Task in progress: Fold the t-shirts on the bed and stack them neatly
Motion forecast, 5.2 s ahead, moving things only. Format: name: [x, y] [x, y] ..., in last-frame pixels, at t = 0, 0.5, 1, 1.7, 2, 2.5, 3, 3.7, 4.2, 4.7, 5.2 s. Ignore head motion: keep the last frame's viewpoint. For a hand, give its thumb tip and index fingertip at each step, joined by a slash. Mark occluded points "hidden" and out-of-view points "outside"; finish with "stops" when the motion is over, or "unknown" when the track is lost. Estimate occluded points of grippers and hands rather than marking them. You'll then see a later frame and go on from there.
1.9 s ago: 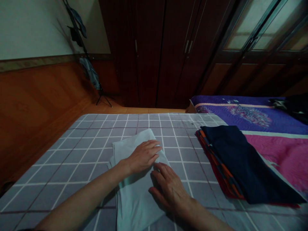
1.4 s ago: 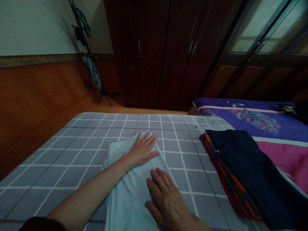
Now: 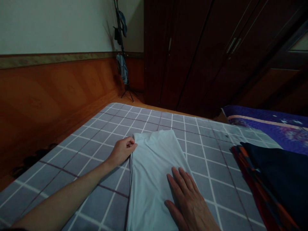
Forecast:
left hand: [138, 144]/[135, 146] [137, 145]/[135, 143] [136, 150]/[140, 145] [135, 149]/[135, 148] [139, 148]/[135, 149] [135, 149]/[135, 141] [132, 149]/[135, 135] [143, 163]/[148, 146] [144, 171]/[146, 145] [141, 172]/[148, 155] [133, 202]/[138, 176]
right hand: [171, 200]/[167, 177] [171, 199]/[167, 177] [169, 201]/[167, 178] [169, 201]/[167, 177] [168, 200]/[167, 177] [168, 200]/[167, 178] [168, 199]/[167, 177] [169, 199]/[167, 177] [171, 202]/[167, 178] [171, 203]/[168, 178] [187, 202]/[181, 177]

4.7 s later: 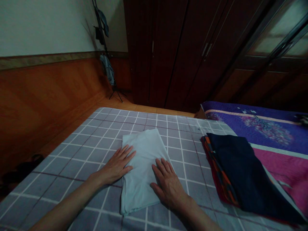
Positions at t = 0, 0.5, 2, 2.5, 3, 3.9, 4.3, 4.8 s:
pale blue t-shirt: [143, 168] [143, 168] [153, 168] [259, 214] outside [280, 181] [280, 171] [280, 171]
left hand: [131, 166]/[136, 152] [125, 189]/[128, 169] unknown
right hand: [154, 184]/[152, 167] [165, 181]/[161, 165] [180, 191]/[172, 178] [296, 221]/[268, 197] unknown

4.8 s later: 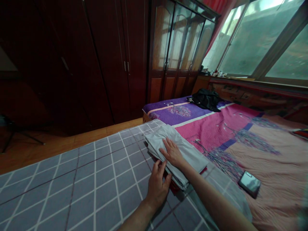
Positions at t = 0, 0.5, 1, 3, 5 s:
red t-shirt: [174, 186] [174, 186] [174, 186] [174, 186] [81, 128]
left hand: [170, 174]/[167, 161] [168, 173]/[167, 161] [166, 176]/[167, 160] [163, 183]/[172, 165] [69, 208]/[90, 174]
right hand: [161, 150]/[163, 140] [153, 143]/[157, 135] [162, 140]/[165, 133] [186, 147]/[189, 153] [93, 174]/[104, 153]

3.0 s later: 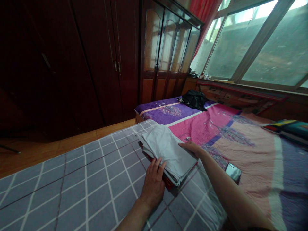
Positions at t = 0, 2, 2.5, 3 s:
pale blue t-shirt: [168, 151] [78, 228] hidden hidden
red t-shirt: [168, 183] [73, 130] hidden hidden
left hand: [158, 181]/[166, 163] [60, 218]/[82, 179] unknown
right hand: [178, 145]/[181, 151] [87, 178]/[98, 156] unknown

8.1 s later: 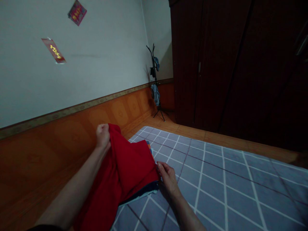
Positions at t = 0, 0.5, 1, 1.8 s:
orange and blue striped t-shirt: [149, 146] [149, 146] [149, 146] [140, 175]
red t-shirt: [123, 170] hidden hidden [107, 172]

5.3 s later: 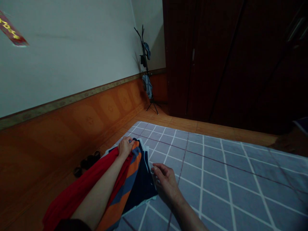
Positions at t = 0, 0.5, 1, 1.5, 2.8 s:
pale blue t-shirt: [142, 205] [142, 205] [142, 205] [142, 205] [148, 186]
navy t-shirt: [142, 183] [137, 191] [130, 202] [115, 226] [141, 170]
orange and blue striped t-shirt: [123, 189] [117, 192] [110, 196] [101, 200] [129, 180]
red t-shirt: [82, 189] [78, 196] [74, 204] [69, 215] [89, 185]

